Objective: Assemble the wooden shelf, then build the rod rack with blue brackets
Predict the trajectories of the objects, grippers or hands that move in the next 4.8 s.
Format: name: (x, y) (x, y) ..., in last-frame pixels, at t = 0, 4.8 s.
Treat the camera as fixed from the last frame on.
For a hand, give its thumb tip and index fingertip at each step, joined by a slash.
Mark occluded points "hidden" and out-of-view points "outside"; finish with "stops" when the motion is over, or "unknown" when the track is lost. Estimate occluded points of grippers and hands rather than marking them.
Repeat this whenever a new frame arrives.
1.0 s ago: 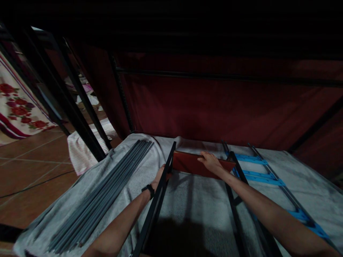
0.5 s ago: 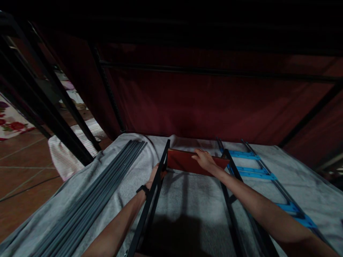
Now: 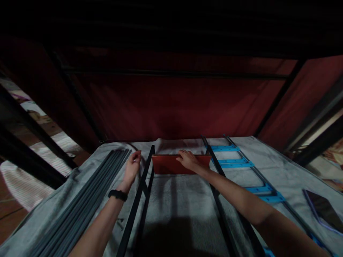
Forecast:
left hand: (145, 158)/(146, 154) (161, 157)/(162, 155)

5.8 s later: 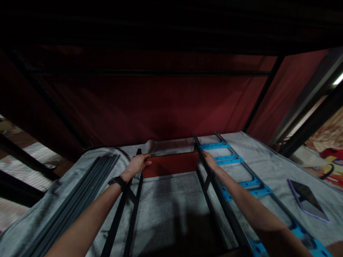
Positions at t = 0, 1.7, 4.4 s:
left hand: (150, 161)/(151, 158) (136, 161)/(143, 165) (133, 161)/(131, 164)

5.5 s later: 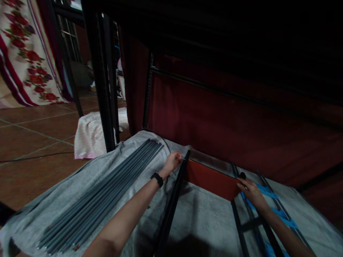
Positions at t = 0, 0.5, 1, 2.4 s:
left hand: (182, 159)/(182, 159) (187, 159)/(186, 162) (189, 163)/(189, 163) (186, 157)/(184, 153)

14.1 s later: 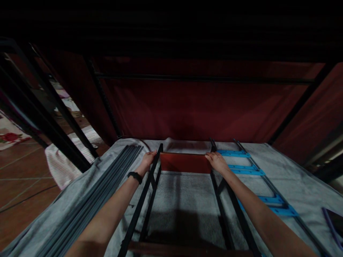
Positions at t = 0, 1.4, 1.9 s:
left hand: (158, 151)/(157, 158) (143, 175)/(141, 179) (130, 208)/(133, 211)
right hand: (206, 156)/(205, 155) (206, 155)/(206, 152) (213, 152)/(209, 149)

